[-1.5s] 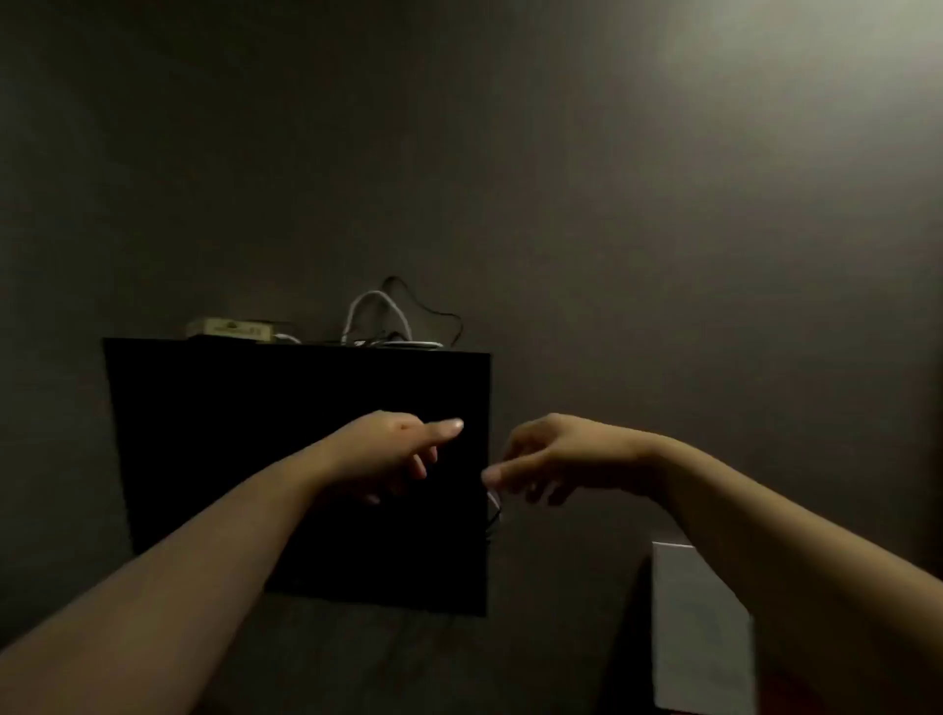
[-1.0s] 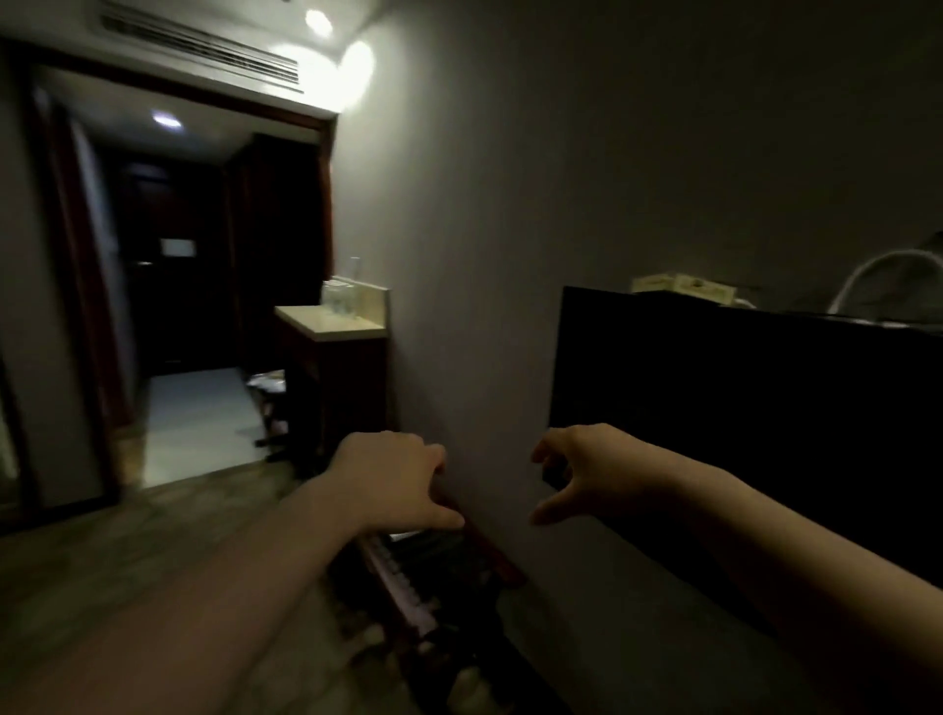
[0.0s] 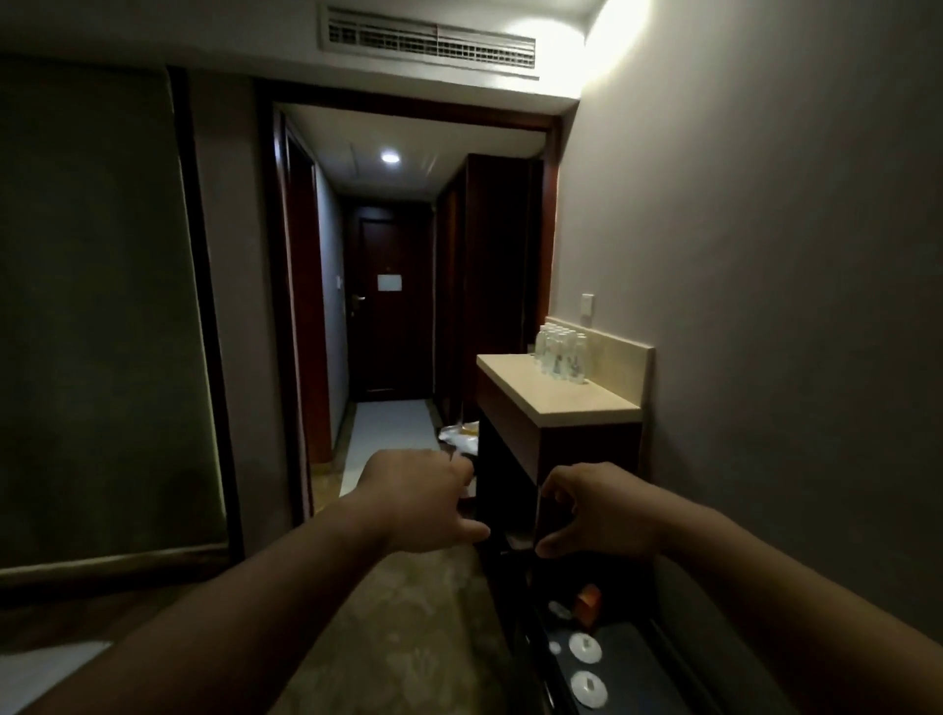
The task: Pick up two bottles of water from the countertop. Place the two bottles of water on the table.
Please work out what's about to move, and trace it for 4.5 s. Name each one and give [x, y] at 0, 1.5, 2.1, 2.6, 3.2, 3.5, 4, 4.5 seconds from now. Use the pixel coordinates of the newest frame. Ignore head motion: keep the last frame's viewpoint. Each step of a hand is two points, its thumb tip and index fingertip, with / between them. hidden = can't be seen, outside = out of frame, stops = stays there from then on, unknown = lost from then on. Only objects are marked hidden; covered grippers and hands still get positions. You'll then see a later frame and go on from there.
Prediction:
clear water bottle with white cap: hidden [540, 343] [550, 352] [558, 337] [513, 361] [488, 395] [614, 659] hidden
clear water bottle with white cap: hidden [552, 349] [554, 351] [550, 333] [485, 365] [442, 400] [465, 681] hidden
left hand: [495, 524]/[471, 474] [537, 347]/[536, 341] [551, 354]/[550, 349] [551, 340]/[561, 334] [500, 365]/[518, 355] [470, 399]/[493, 387] [554, 640]/[644, 645] unknown
right hand: [539, 547]/[535, 493] [547, 356]/[563, 352] [549, 355]/[563, 354] [549, 342]/[559, 339] [491, 376]/[492, 373] [453, 412]/[449, 410] [496, 685]/outside unknown

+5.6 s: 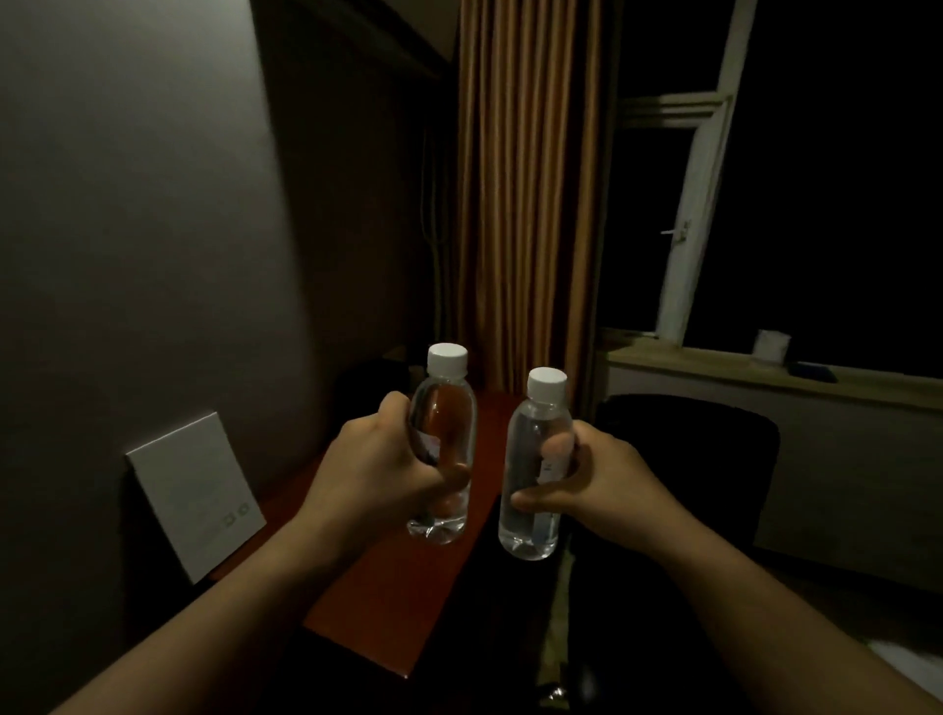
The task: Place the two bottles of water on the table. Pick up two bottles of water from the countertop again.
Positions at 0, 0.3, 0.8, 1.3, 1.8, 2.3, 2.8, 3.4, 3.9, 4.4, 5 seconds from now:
clear water bottle with white cap: [442, 445] [414, 385] [316, 383] [279, 425] [270, 465] [266, 475] [272, 466] [272, 466] hidden hidden hidden
clear water bottle with white cap: [536, 466] [477, 378] [359, 369] [304, 411] [288, 456] [286, 464] [291, 452] [291, 452] hidden hidden hidden
left hand: [465, 474]/[431, 423] [436, 399]/[401, 377] [334, 390]/[303, 384] [294, 426]/[270, 426] [282, 464]/[262, 469] [282, 472]/[256, 478] [278, 455]/[239, 461] [257, 504]/[199, 514] unknown
right hand: [512, 501]/[530, 438] [466, 401]/[468, 373] [358, 389]/[354, 369] [307, 427]/[303, 412] [289, 463]/[285, 455] [289, 476]/[279, 463] [295, 442]/[277, 423] [262, 491]/[211, 487] unknown

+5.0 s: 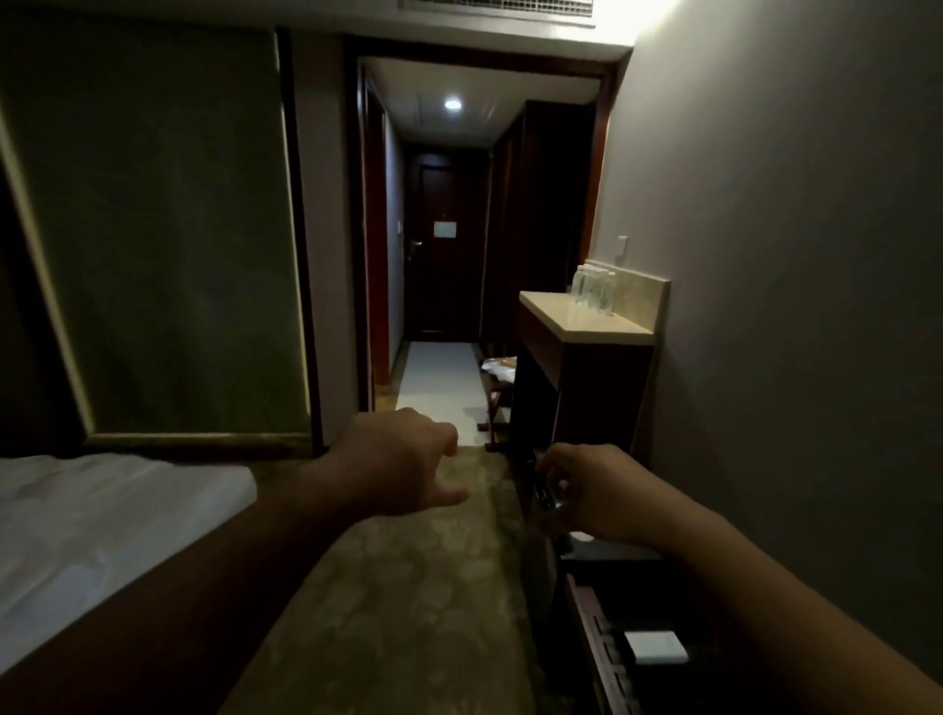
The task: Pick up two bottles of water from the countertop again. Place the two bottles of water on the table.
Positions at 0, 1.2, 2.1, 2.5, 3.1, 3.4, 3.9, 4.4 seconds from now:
clear water bottle with white cap: hidden [595, 290] [595, 290] [597, 290] [596, 284] [586, 283] [531, 294] [542, 350]
clear water bottle with white cap: hidden [606, 293] [606, 293] [606, 294] [597, 288] [578, 286] [508, 297] [490, 355]
left hand: [476, 493]/[459, 451] [505, 288]/[501, 282] [588, 283]/[586, 278] [600, 286]/[596, 280] [593, 280]/[601, 275] [581, 279]/[592, 274] [519, 285]/[540, 283] [526, 338]/[552, 332]
right hand: [534, 525]/[530, 464] [511, 299]/[519, 291] [592, 293]/[608, 291] [596, 293]/[610, 290] [590, 288]/[602, 284] [573, 286]/[582, 282] [513, 298]/[513, 290] [500, 356]/[495, 341]

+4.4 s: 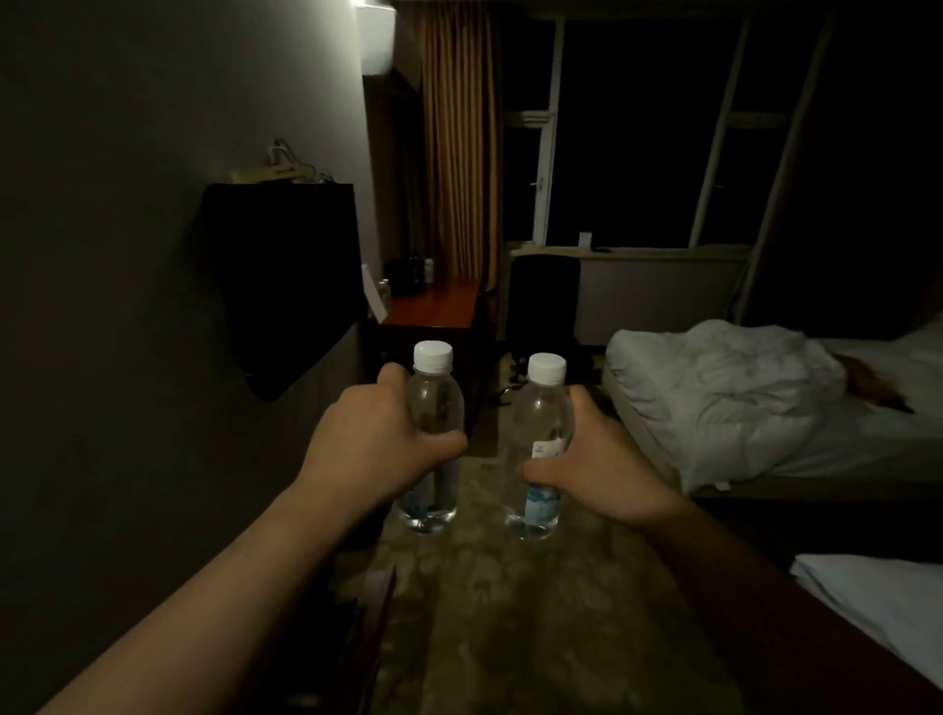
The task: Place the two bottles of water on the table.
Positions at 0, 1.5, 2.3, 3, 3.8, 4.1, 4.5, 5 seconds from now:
clear water bottle with white cap: [430, 438] [488, 247] [443, 252] [403, 269] [391, 301] [388, 306] stops
clear water bottle with white cap: [539, 447] [514, 241] [465, 239] [419, 252] [397, 278] [396, 284] stops
left hand: [463, 432]/[419, 393] [498, 237]/[488, 230] [458, 237]/[446, 235] [416, 252]/[408, 248] [398, 277]/[390, 278] [395, 282]/[388, 281] [393, 285]/[386, 284] [394, 276]/[384, 274]
right hand: [516, 467]/[535, 400] [511, 243]/[513, 228] [466, 241]/[461, 229] [423, 253]/[416, 245] [400, 280]/[392, 274] [399, 285]/[390, 280] [399, 289]/[391, 283] [400, 277]/[387, 272]

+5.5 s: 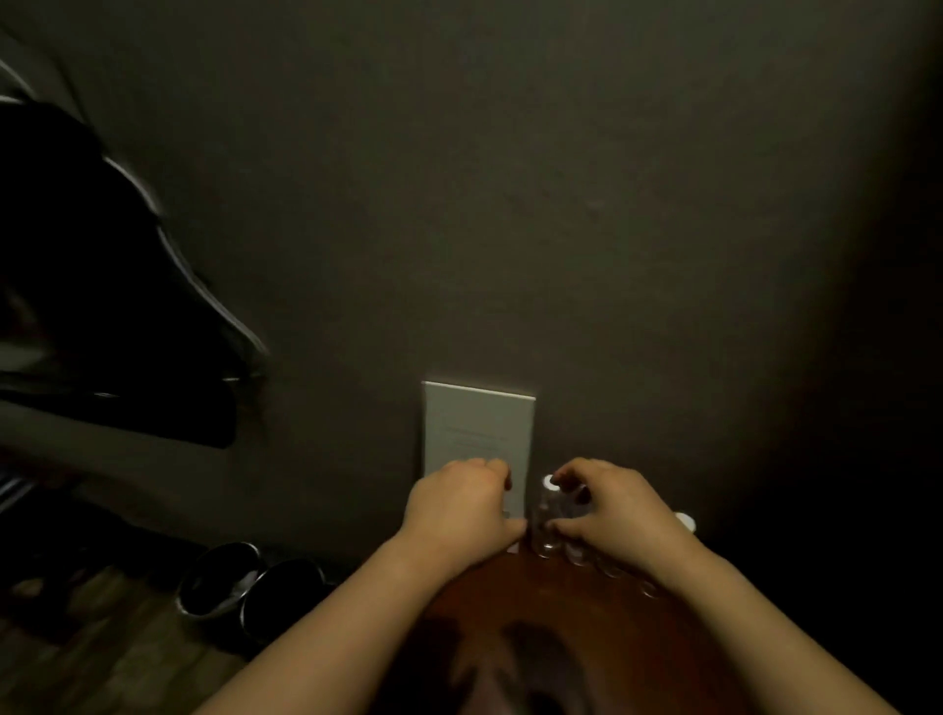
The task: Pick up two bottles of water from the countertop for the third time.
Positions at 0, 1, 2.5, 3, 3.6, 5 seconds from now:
right hand: [548, 526]/[546, 477] outside outside outside outside outside

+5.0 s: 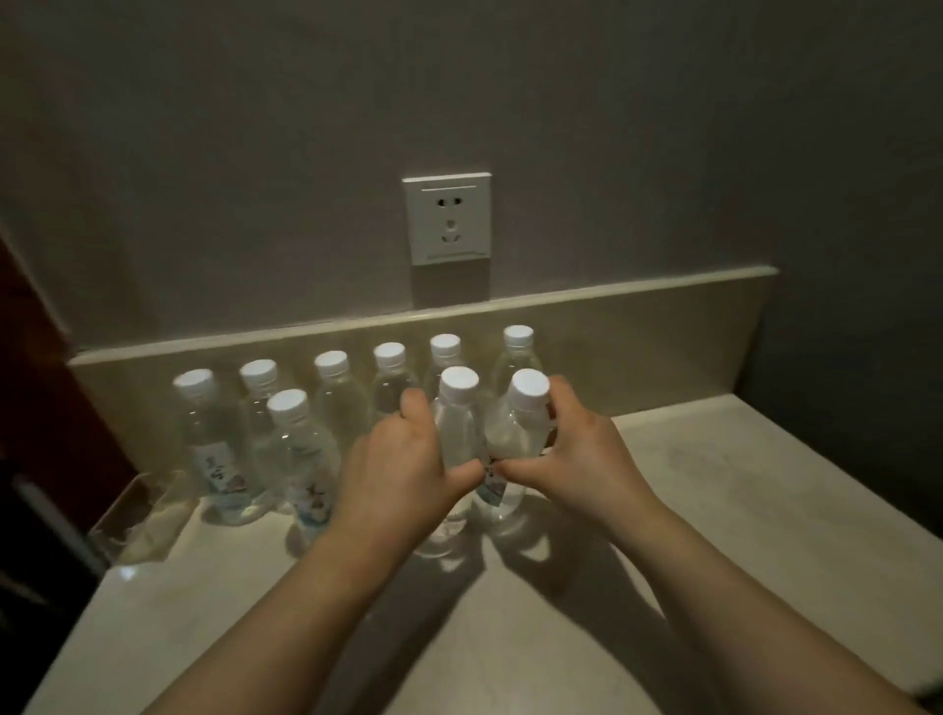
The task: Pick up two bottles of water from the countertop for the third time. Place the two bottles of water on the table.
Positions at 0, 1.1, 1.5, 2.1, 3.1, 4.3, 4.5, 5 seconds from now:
clear water bottle with white cap: [452, 461] hidden outside outside outside outside outside outside
clear water bottle with white cap: [511, 450] hidden hidden hidden outside outside outside outside

